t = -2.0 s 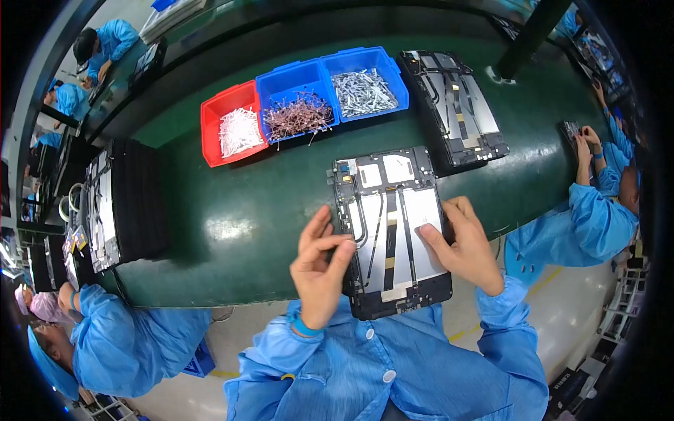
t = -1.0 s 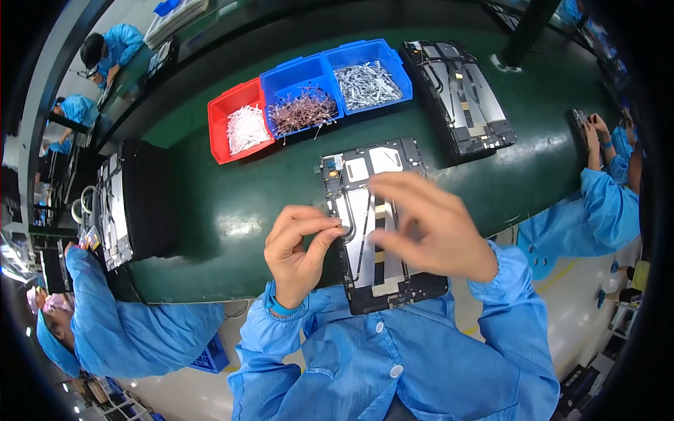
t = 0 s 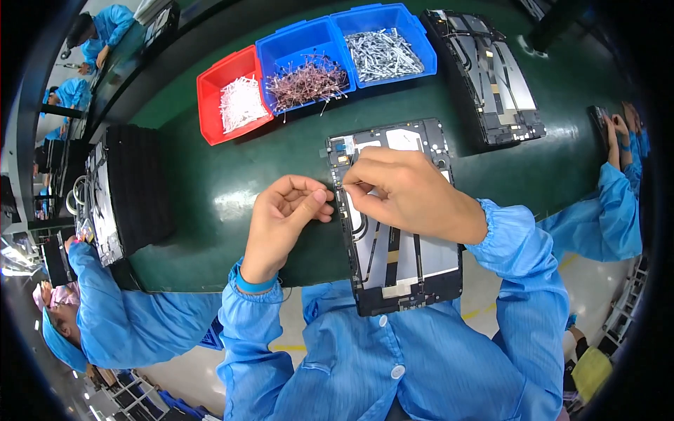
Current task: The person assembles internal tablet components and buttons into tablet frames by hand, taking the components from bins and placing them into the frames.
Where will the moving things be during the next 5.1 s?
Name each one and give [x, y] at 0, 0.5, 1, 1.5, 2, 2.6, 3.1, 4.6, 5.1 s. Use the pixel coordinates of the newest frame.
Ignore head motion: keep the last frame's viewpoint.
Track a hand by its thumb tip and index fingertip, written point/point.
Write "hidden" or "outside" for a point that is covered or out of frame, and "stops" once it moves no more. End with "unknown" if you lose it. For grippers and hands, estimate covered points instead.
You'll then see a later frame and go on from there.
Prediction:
black tablet frame with silver panel: [395, 217] [395, 217] [395, 217] [395, 217] [395, 217] [395, 217] [395, 217] [397, 218] [390, 234]
silver button strip: hidden hidden hidden hidden hidden hidden [358, 179] [439, 160] [566, 126]
left hand: [322, 191]/[321, 186] [328, 190]/[325, 188] [329, 191]/[325, 189] [330, 195]/[323, 188] [337, 186]/[330, 181] [331, 183]/[324, 183] [341, 176]/[346, 173] [348, 215]/[332, 229] [362, 226]/[365, 212]
right hand: [358, 192]/[356, 185] [355, 198]/[360, 193] [354, 197]/[361, 194] [356, 198]/[361, 195] [369, 184]/[373, 177] [369, 41]/[368, 35] [373, 162]/[365, 162] [439, 150]/[441, 150] [585, 109]/[562, 105]

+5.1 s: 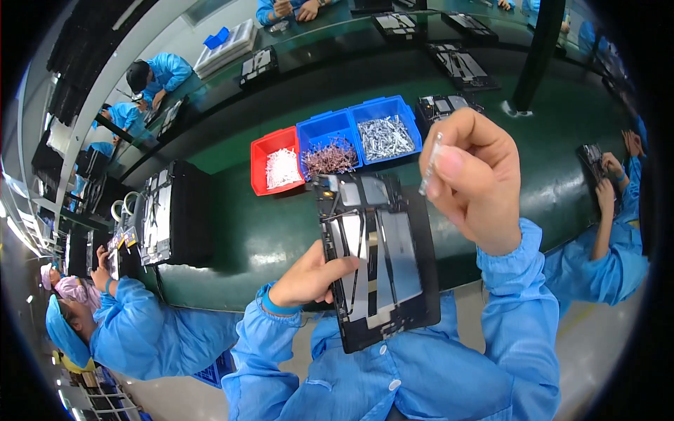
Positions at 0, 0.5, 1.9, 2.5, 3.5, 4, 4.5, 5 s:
black tablet frame with silver panel: [374, 261] [362, 182] [359, 179] [376, 182] [398, 261] [414, 236] [485, 139] [463, 143]
silver button strip: [431, 164] [388, 225] [388, 227] [399, 229] hidden hidden hidden hidden
left hand: [357, 257]/[362, 251] [371, 229]/[365, 227] [368, 225]/[363, 224] [368, 221]/[367, 178] [359, 264]/[343, 234] [369, 253]/[353, 222] [323, 174]/[320, 170] [317, 167]/[315, 166]
right hand: [437, 152]/[433, 154] [395, 223]/[397, 219] [391, 216]/[394, 211] [402, 217]/[404, 197] [436, 248]/[441, 222] [458, 239]/[463, 208] [507, 128]/[507, 122] [424, 64]/[430, 66]

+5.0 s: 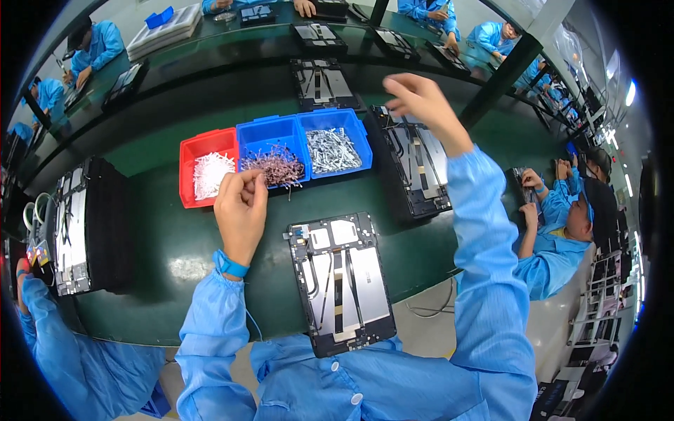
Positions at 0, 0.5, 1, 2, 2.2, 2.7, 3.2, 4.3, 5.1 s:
black tablet frame with silver panel: [321, 84] [314, 85] [337, 73] [340, 283] stops
small pink button piece: hidden hidden hidden [326, 300] [324, 296] [302, 260] [303, 259] [296, 262] hidden
left hand: [261, 177]/[258, 176] [265, 180]/[261, 180] [228, 186]/[227, 184] [322, 305]/[319, 301] [318, 302]/[314, 296] [290, 267]/[289, 259] [289, 263]/[287, 261] [287, 263]/[284, 264] [296, 261]/[290, 257]
right hand: [389, 84]/[389, 85] [333, 95]/[343, 99] [381, 86]/[381, 94] [386, 304]/[396, 255] [338, 311]/[330, 276] [316, 269]/[317, 264] [317, 268]/[323, 265] [315, 267]/[316, 264] [323, 260]/[328, 255]

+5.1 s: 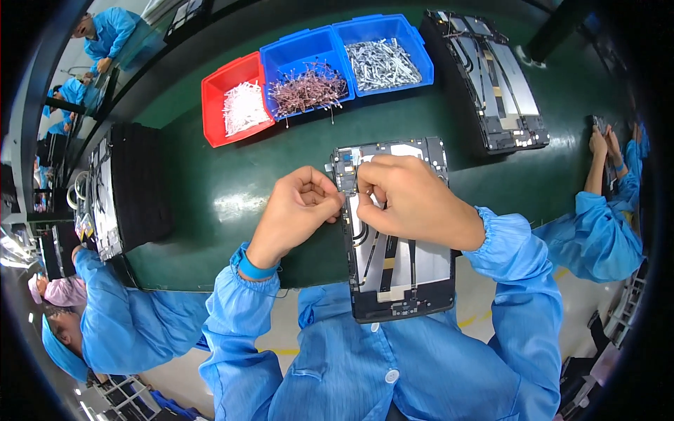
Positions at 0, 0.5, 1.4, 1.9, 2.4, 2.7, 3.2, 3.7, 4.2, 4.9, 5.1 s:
black tablet frame with silver panel: [393, 228] [393, 228] [393, 228] [393, 228] [393, 228] [389, 231] [368, 236] [340, 138] [339, 138] [349, 140] [350, 143]
silver button strip: hidden hidden [386, 65] [344, 152] [421, 169] [430, 183] [507, 146] [429, 291] [419, 292] [416, 274] [409, 265]
left hand: [340, 197]/[333, 192] [346, 195]/[337, 191] [333, 136]/[332, 130] [326, 145]/[333, 149] [304, 164]/[289, 171] [343, 227]/[329, 234] [355, 247]/[355, 220] [368, 204]/[353, 199] [368, 208]/[354, 200] [362, 204]/[355, 202] [361, 202]/[356, 205]
right hand: [369, 199]/[376, 193] [381, 74]/[383, 69] [376, 67]/[380, 66] [360, 152]/[356, 145] [425, 160]/[423, 156] [432, 176]/[433, 174] [530, 148]/[513, 138] [452, 292]/[449, 275] [440, 295]/[441, 272] [430, 270]/[437, 256] [421, 251]/[415, 229]

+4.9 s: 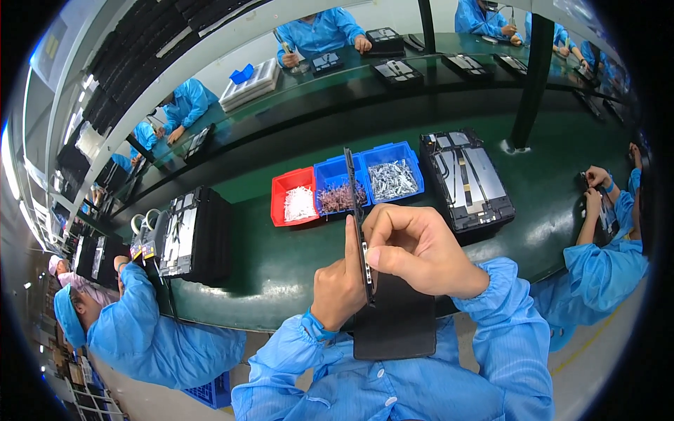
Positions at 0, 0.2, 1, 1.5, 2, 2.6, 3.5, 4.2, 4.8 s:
black tablet frame with silver panel: [360, 226] [360, 227] [377, 230] [403, 278] [392, 292] [478, 176] [455, 187] stops
silver button strip: [366, 262] [366, 263] [386, 266] hidden hidden hidden hidden hidden hidden
small pink button piece: hidden hidden hidden hidden hidden hidden hidden [355, 213] [358, 272]
left hand: [368, 270]/[364, 267] [367, 268]/[363, 269] [371, 268]/[366, 227] [386, 290]/[387, 276] [367, 315]/[354, 285] [351, 224]/[347, 217] [365, 197]/[362, 193] [350, 214]/[349, 213] [352, 277]/[349, 272]
right hand: [371, 259]/[377, 257] [369, 254]/[370, 248] [390, 289]/[391, 249] [455, 272]/[450, 253] [438, 301]/[444, 280] [512, 171]/[512, 159] [473, 202]/[484, 177] [404, 255]/[404, 227] [367, 276]/[364, 270]

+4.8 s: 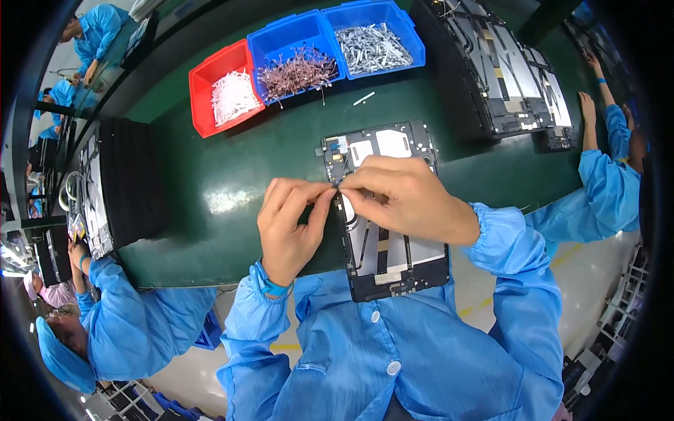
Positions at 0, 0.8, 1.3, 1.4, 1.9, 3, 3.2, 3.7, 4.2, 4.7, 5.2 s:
silver button strip: [363, 99] [363, 99] [363, 99] [363, 99] [363, 99] [362, 100] [365, 100] [353, 124] [334, 162] [343, 162] [415, 173]
left hand: [327, 194]/[324, 188] [325, 187]/[321, 189] [326, 188]/[321, 191] [325, 189]/[320, 192] [321, 190]/[316, 191] [334, 185]/[326, 184] [325, 175]/[317, 173] [326, 159]/[319, 151] [325, 159]/[324, 160] [263, 114]/[266, 119] [348, 230]/[331, 198]
right hand: [352, 195]/[348, 186] [352, 191]/[359, 186] [351, 192]/[358, 187] [350, 192]/[358, 187] [350, 195]/[355, 185] [373, 94]/[373, 94] [380, 93]/[382, 94] [373, 106]/[375, 103] [350, 182]/[356, 173] [353, 150]/[355, 144] [416, 169]/[419, 168]

